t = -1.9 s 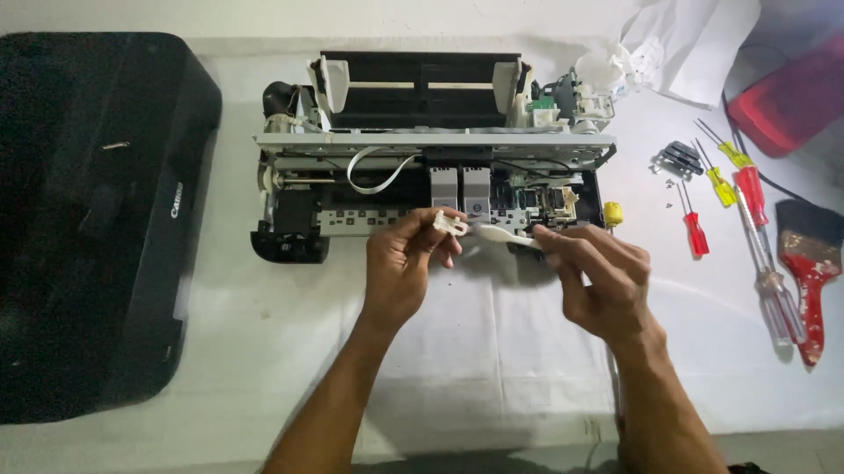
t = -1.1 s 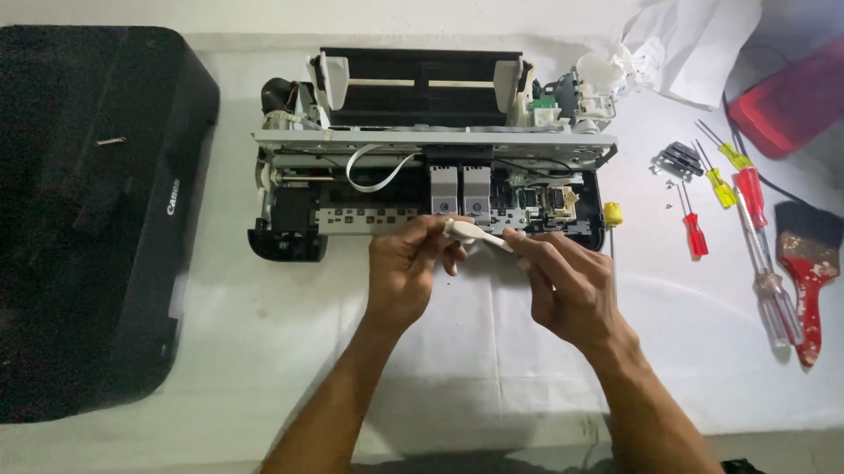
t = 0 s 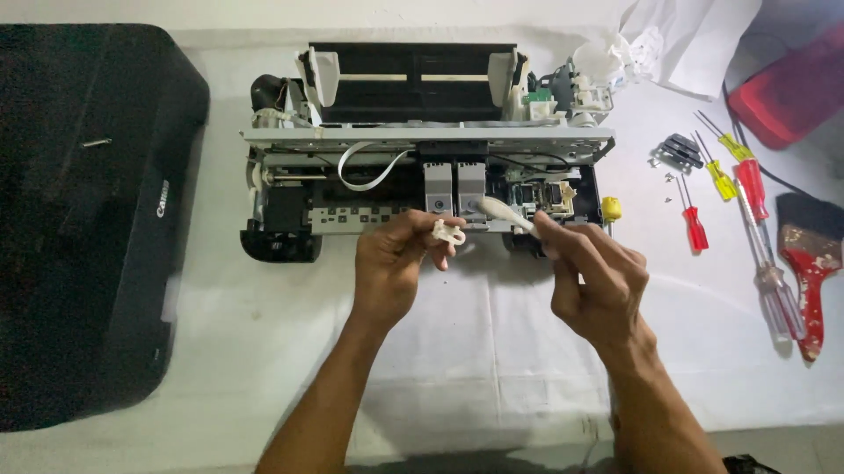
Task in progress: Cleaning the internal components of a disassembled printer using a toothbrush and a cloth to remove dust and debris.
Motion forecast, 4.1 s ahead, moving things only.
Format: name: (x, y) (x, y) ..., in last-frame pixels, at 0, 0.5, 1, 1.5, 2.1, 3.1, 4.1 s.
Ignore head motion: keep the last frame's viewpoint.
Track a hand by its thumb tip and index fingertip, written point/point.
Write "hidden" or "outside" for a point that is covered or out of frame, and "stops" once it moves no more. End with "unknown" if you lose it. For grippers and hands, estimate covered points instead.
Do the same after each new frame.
blue and white toothbrush: (535, 230) (513, 251) (527, 242) (528, 243) (559, 218) (538, 242) (550, 231)
small white plastic printer part: (448, 233) (453, 232) (458, 235) (459, 232) (467, 226) (470, 242) (468, 242)
left hand: (437, 225)/(458, 216) (446, 229)/(461, 221) (454, 231)/(467, 221) (470, 242)/(467, 233) (469, 239)/(467, 217) (461, 237)/(473, 228) (455, 232)/(469, 227)
right hand: (563, 241)/(531, 227) (543, 249)/(510, 247) (556, 236)/(522, 231) (538, 239)/(520, 229) (567, 226)/(556, 221) (552, 233)/(536, 244) (575, 225)/(552, 231)

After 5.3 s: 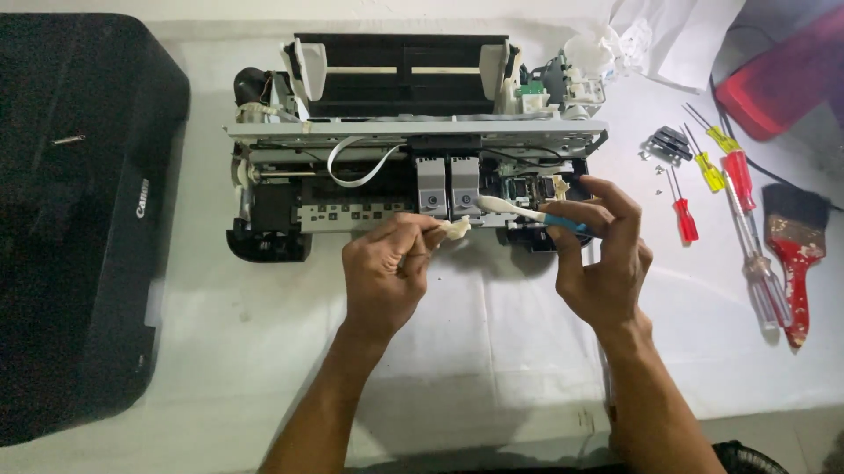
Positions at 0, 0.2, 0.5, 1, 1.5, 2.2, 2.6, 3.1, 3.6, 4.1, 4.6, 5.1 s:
blue and white toothbrush: (543, 217) (550, 214) (540, 227) (516, 236) (521, 235) (562, 278) (547, 282) (539, 288) (538, 289) (554, 265) (551, 251) (552, 253)
small white plastic printer part: (455, 229) (450, 232) (447, 221) (442, 219) (444, 216) (487, 247) stops
left hand: (446, 235)/(426, 272) (436, 231)/(426, 271) (433, 226)/(422, 193) (435, 228)/(438, 211) (439, 229)/(439, 215) (490, 267)/(483, 254) (492, 261)/(484, 226) (482, 256)/(488, 240) (478, 256)/(488, 240) (480, 261)/(486, 234) (501, 265)/(491, 216) (508, 267)/(489, 224)
right hand: (556, 217)/(590, 178) (559, 214)/(596, 172) (543, 228)/(556, 195) (535, 238)/(506, 225) (549, 235)/(518, 221) (493, 265)/(499, 241) (491, 257)/(499, 246) (492, 262)/(497, 254) (493, 263)/(498, 256) (492, 261)/(497, 256) (504, 253)/(497, 253) (505, 253)/(497, 251)

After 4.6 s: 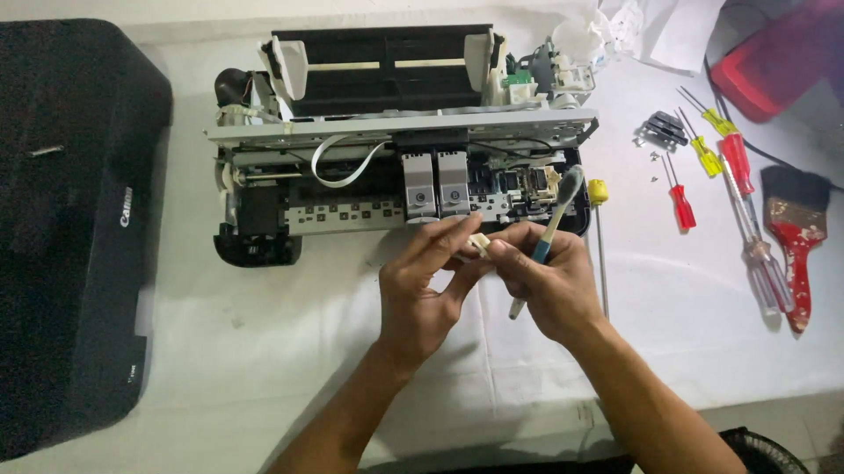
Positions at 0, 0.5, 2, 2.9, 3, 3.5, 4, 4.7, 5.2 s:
blue and white toothbrush: (543, 246) (544, 249) (540, 240) (565, 244) (562, 241) (570, 235) (572, 237) (574, 240) (558, 250)
small white plastic printer part: (480, 245) (479, 249) (463, 241) (464, 241) (464, 242) (455, 240) (451, 233) (449, 234) (462, 240)
left hand: (492, 263)/(480, 213) (498, 265)/(478, 222) (479, 263)/(458, 216) (467, 252)/(464, 228) (467, 253)/(467, 231) (449, 243)/(461, 228) (449, 241)/(456, 226) (437, 235)/(451, 229) (434, 233)/(468, 235)
right hand: (496, 250)/(489, 251) (497, 251)/(489, 248) (527, 228)/(511, 229) (560, 241)/(520, 238) (552, 243)/(514, 238) (552, 240)/(520, 236) (553, 241)/(520, 233) (552, 249)/(519, 232) (543, 251)/(513, 240)

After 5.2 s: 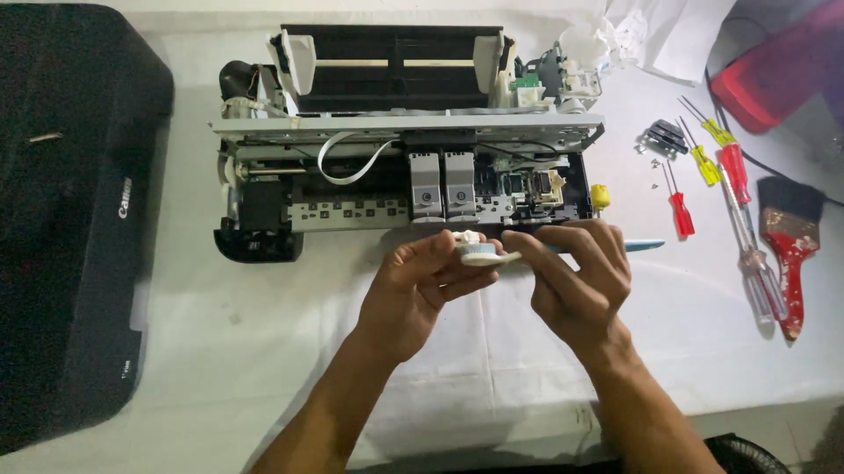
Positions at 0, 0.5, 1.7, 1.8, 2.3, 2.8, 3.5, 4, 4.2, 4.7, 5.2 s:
blue and white toothbrush: (562, 250) (570, 234) (573, 240) (564, 248) (601, 225) (583, 237) (583, 235) (576, 228) (568, 240) (586, 246) (566, 264)
small white plastic printer part: (466, 238) (461, 230) (476, 243) (485, 248) (467, 241) (465, 234) (476, 241) (480, 248) (477, 245) (476, 250) (496, 262)
left hand: (438, 231)/(471, 234) (434, 232)/(471, 232) (453, 247)/(489, 238) (457, 249)/(492, 240) (444, 239)/(485, 236) (439, 231)/(483, 230) (496, 273)/(474, 225) (497, 271)/(473, 225) (492, 268)/(470, 224) (489, 265)/(480, 226) (499, 274)/(502, 240)
right hand: (547, 251)/(517, 239) (558, 240)/(521, 222) (566, 238)/(525, 233) (561, 245)/(518, 240) (577, 221)/(549, 219) (566, 218)/(548, 228) (565, 221)/(549, 225) (551, 221)/(541, 223) (547, 227)/(539, 225) (540, 225)/(539, 215) (506, 249)/(507, 247)

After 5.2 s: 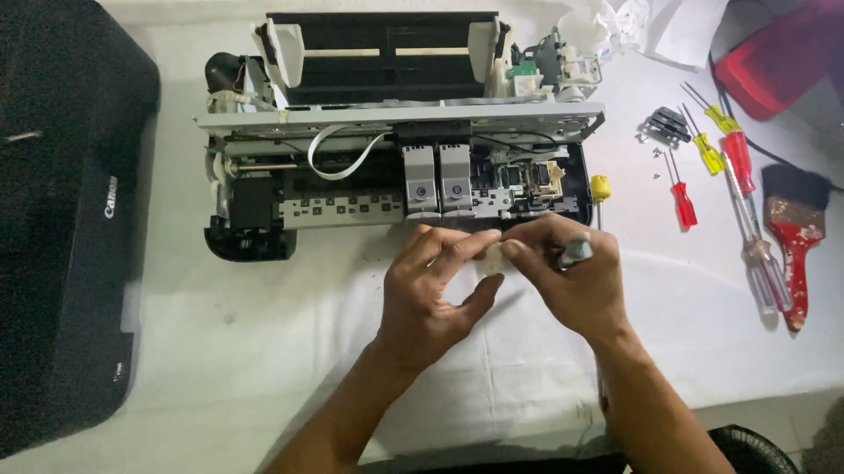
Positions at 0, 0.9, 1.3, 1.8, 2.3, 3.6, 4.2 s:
blue and white toothbrush: (564, 259) (553, 271) (570, 238) (568, 232) (571, 228) (555, 244) (550, 242)
small white plastic printer part: (493, 258) (495, 263) (461, 242) stops
left hand: (496, 270)/(498, 235) (506, 290)/(497, 233) (467, 270)/(464, 217) (474, 276)/(470, 223) (473, 275)/(470, 225) stops
right hand: (503, 245)/(505, 242) (502, 243)/(504, 239) (557, 234)/(543, 215) (540, 232)/(517, 232) (546, 226)/(523, 247) (526, 232)/(519, 254) (515, 231)/(511, 256)

